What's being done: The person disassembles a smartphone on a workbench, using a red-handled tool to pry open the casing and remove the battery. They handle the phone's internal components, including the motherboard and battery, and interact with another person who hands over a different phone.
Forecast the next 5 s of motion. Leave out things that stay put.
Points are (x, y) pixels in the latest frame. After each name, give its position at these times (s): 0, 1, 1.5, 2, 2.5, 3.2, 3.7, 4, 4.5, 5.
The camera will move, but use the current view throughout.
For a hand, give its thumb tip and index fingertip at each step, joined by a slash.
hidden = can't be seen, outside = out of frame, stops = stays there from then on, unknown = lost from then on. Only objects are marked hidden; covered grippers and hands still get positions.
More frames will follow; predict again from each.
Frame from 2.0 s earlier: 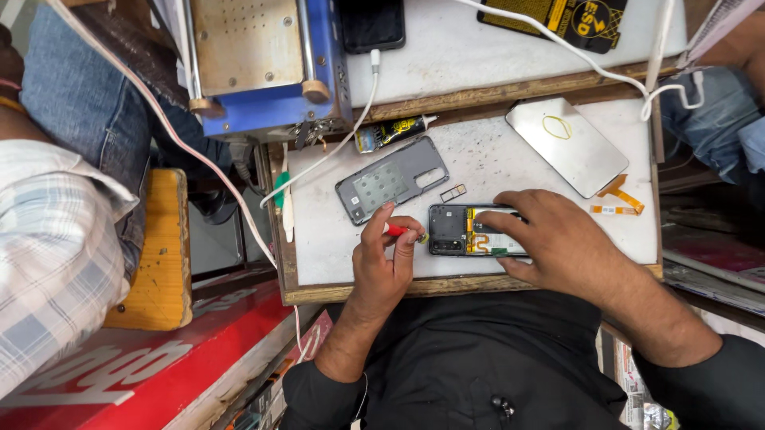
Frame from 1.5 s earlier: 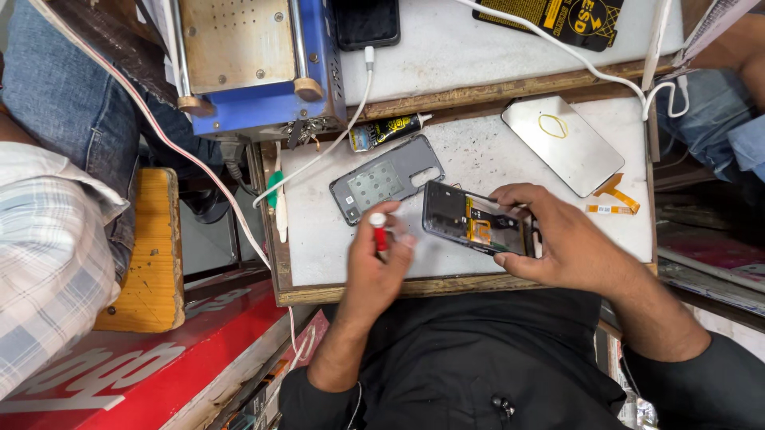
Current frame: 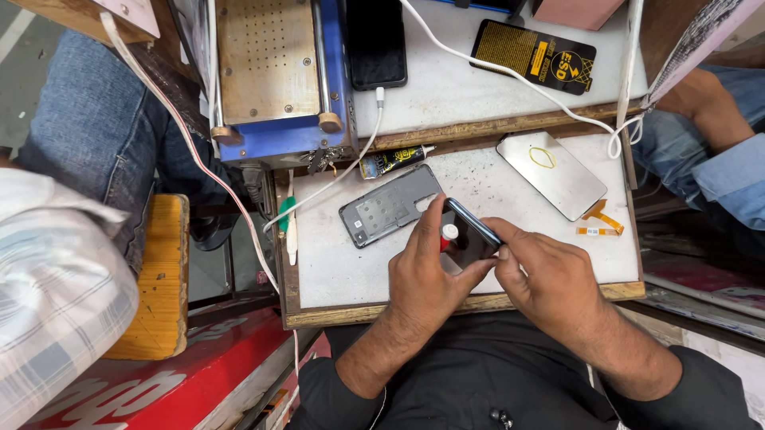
opened smartphone body: (471, 232) (475, 244) (461, 231) (463, 237) (466, 258) (476, 239) (487, 243) (487, 246) (487, 249) (493, 249)
red-handled screwdriver: (446, 241) (467, 247) (460, 241) (449, 263) (464, 285) (455, 267) (461, 194) (489, 185) hidden hidden
dark phone midframe: (471, 225) (475, 234) (460, 221) (463, 237) (466, 258) (476, 239) (487, 241) (490, 243) (492, 247) (497, 247)
yellow-edged phone battery: hidden hidden hidden hidden (457, 265) (465, 255) (483, 258) (485, 259) stops
left hand: (494, 265)/(438, 195) (460, 248)/(463, 207) (443, 233)/(461, 203) (448, 254)/(473, 228) (458, 292)/(450, 273) (480, 284)/(457, 231) (474, 197)/(455, 168) (504, 188)/(490, 155) (510, 197)/(523, 171) (505, 202)/(526, 177)
right hand: (497, 249)/(489, 220) (541, 253)/(530, 228) (533, 245)/(518, 229) (540, 239)/(518, 222) (527, 252)/(515, 229) (536, 223)/(502, 191) (540, 190)/(508, 181) (537, 195)/(497, 187) (535, 194)/(492, 188) (539, 194)/(498, 193)

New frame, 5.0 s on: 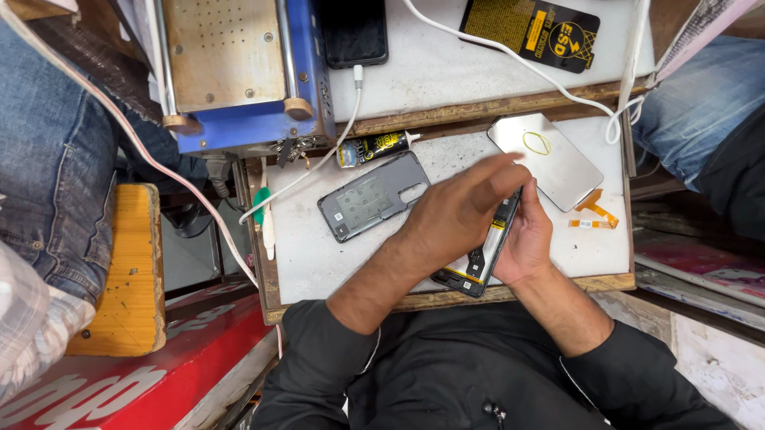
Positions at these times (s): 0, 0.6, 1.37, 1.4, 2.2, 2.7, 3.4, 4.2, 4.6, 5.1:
red-handled screwdriver: hidden hidden hidden hidden (450, 170) (359, 179) (415, 175) (294, 225) (294, 232) (294, 232)
left hand: (495, 195)/(518, 171) (512, 185)/(513, 159) (503, 191)/(514, 161) (504, 189)/(508, 158) (470, 173)/(433, 124) (371, 182)/(371, 170) (424, 179)/(419, 169) (295, 245)/(277, 230) (489, 290)/(468, 232) (471, 276)/(475, 231)
right hand: (532, 183)/(489, 181) (529, 181)/(488, 175) (529, 187)/(485, 179) (529, 187)/(489, 179) (530, 183)/(498, 175) (549, 190)/(513, 179) (541, 188)/(508, 178) (537, 187)/(509, 179) (537, 192)/(508, 184) (509, 214)/(508, 188)

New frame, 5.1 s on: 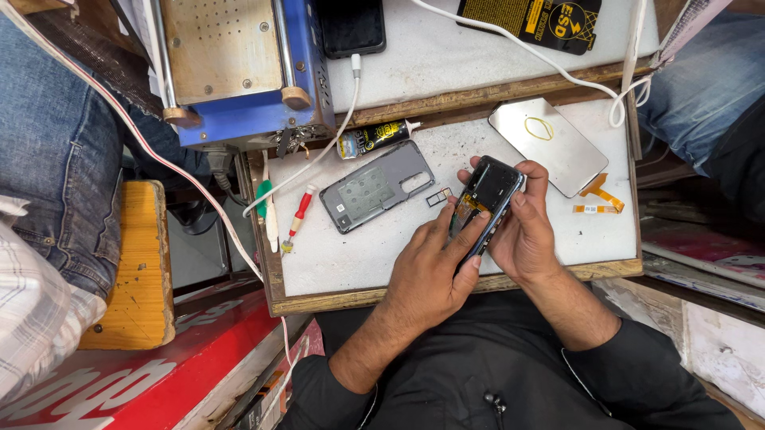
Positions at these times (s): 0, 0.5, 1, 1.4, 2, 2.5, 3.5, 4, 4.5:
dark phone midframe: (483, 213) (479, 216) (465, 214) (457, 201) (470, 213) (481, 225) (470, 211) (460, 199) (470, 214)
yellow-edged phone battery: (473, 227) (479, 232) (484, 238) (480, 236) (475, 239) (468, 236) (468, 236) (451, 235) (450, 241)
left hand: (478, 258)/(483, 213) (471, 255)/(479, 208) (464, 254)/(453, 195) (442, 238)/(439, 199) (434, 253)/(438, 211) (438, 250)/(432, 204) (415, 248)/(424, 207) (424, 226)/(424, 210) (416, 237)/(428, 216)
right hand: (517, 195)/(517, 169) (521, 189)/(514, 167) (533, 183)/(515, 157) (536, 184)/(515, 166) (528, 207)/(518, 179) (516, 241)/(513, 216) (502, 232)/(499, 207) (454, 262)/(454, 221) (463, 260)/(459, 231)

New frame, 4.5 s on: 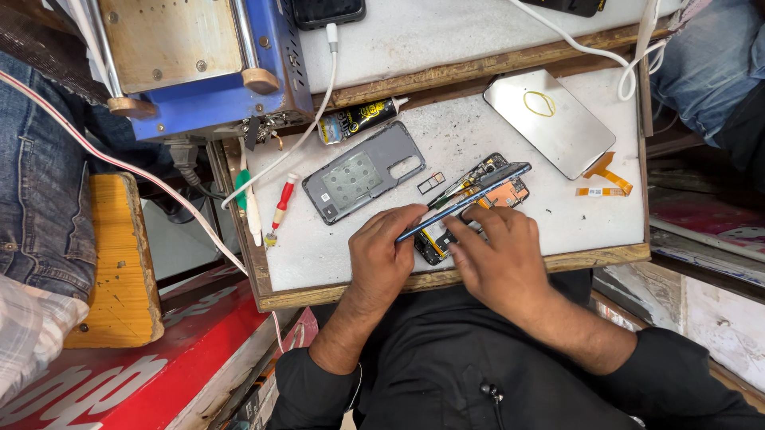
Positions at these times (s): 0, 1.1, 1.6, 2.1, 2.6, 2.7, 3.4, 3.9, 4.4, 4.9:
opened smartphone body: (469, 210) (459, 214) (460, 212) (459, 212) (459, 209) (457, 211) (446, 220) (449, 219) (449, 218) (456, 215)
dark phone midframe: (463, 202) (440, 178) (426, 166) (360, 173) stops
yellow-edged phone battery: (442, 232) (448, 221) (442, 225) (450, 221) (448, 218) (447, 219) (438, 223) (443, 222) (459, 225) (466, 227)
left hand: (406, 227)/(418, 205) (408, 212)/(407, 198) (401, 210)/(401, 195) (332, 200)/(313, 164) (331, 224)/(314, 199) (385, 236)/(371, 207) (428, 222)/(421, 194) (427, 213)/(427, 204) (454, 221)/(461, 205) (456, 228)/(472, 214)
right hand: (456, 250)/(451, 220) (480, 192)/(480, 181) (451, 217)/(449, 189) (495, 204)/(482, 192) (516, 213)/(507, 195) (515, 213)/(505, 196) (497, 234)/(498, 199) (480, 245)/(481, 196) (481, 246)/(484, 198) (486, 244)/(487, 197)

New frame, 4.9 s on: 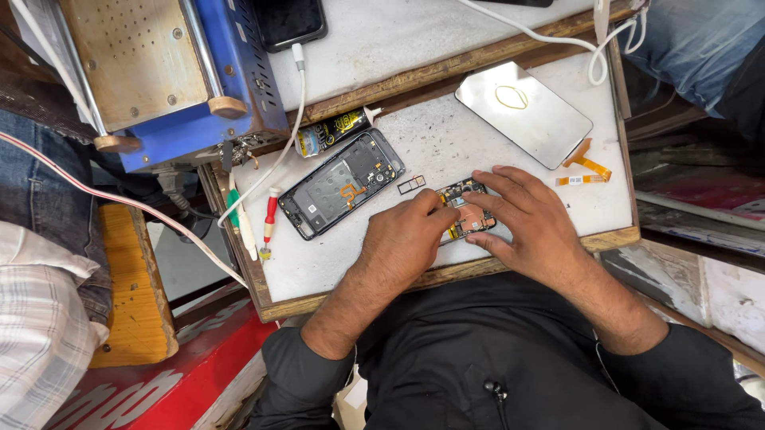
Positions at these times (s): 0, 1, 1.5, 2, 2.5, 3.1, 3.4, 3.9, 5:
opened smartphone body: (440, 215) (443, 214) (431, 220) (431, 217) (432, 221) (429, 216) (432, 214) (427, 227) (430, 226)
yellow-edged phone battery: (451, 227) (433, 225) (424, 224) (426, 220) (427, 225) (425, 221) (428, 218) (423, 230) (427, 229)
long white charging cable: (528, 31) (528, 31) (528, 31) (528, 31) (528, 31) (528, 31) (528, 31) (528, 31) (539, 4)
left hand: (440, 228)/(455, 213) (445, 216)/(460, 208) (411, 223)/(403, 195) (407, 212)/(407, 206) (408, 212)/(409, 208) (398, 214)/(402, 207) (399, 219)/(403, 203) (400, 216)/(402, 212) (410, 217)/(406, 214)
right hand: (472, 242)/(467, 195) (470, 242)/(469, 194) (468, 246)/(461, 199) (465, 241)/(460, 191) (469, 242)/(464, 190) outside outside outside (744, 138)/(650, 114)

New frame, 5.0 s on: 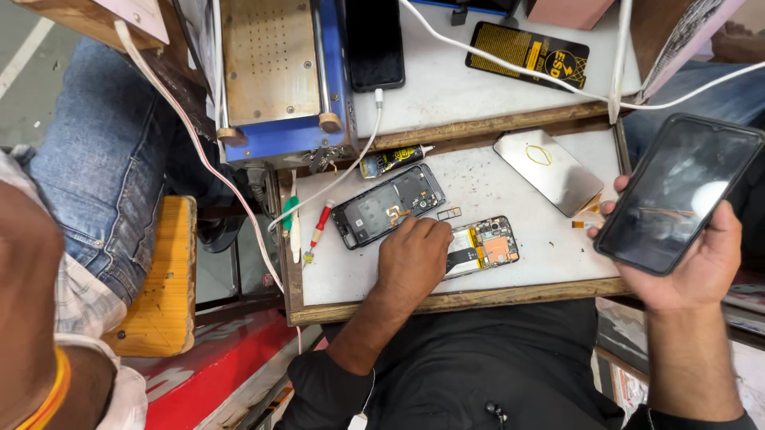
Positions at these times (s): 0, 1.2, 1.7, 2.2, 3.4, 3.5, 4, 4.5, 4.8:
yellow-edged phone battery: (461, 252) (456, 257) (457, 253) (456, 256) (458, 256) (460, 255) (458, 256) (453, 271) (458, 277)
long white charging cable: (574, 90) hidden (551, 101) stops
left hand: (449, 239)/(446, 235) (437, 243)/(442, 235) (447, 242)/(441, 235) (444, 237)/(439, 235) (441, 246)/(443, 236) (442, 243)/(442, 238) (443, 245)/(443, 242) (450, 257)/(452, 253) (438, 287)/(441, 284)

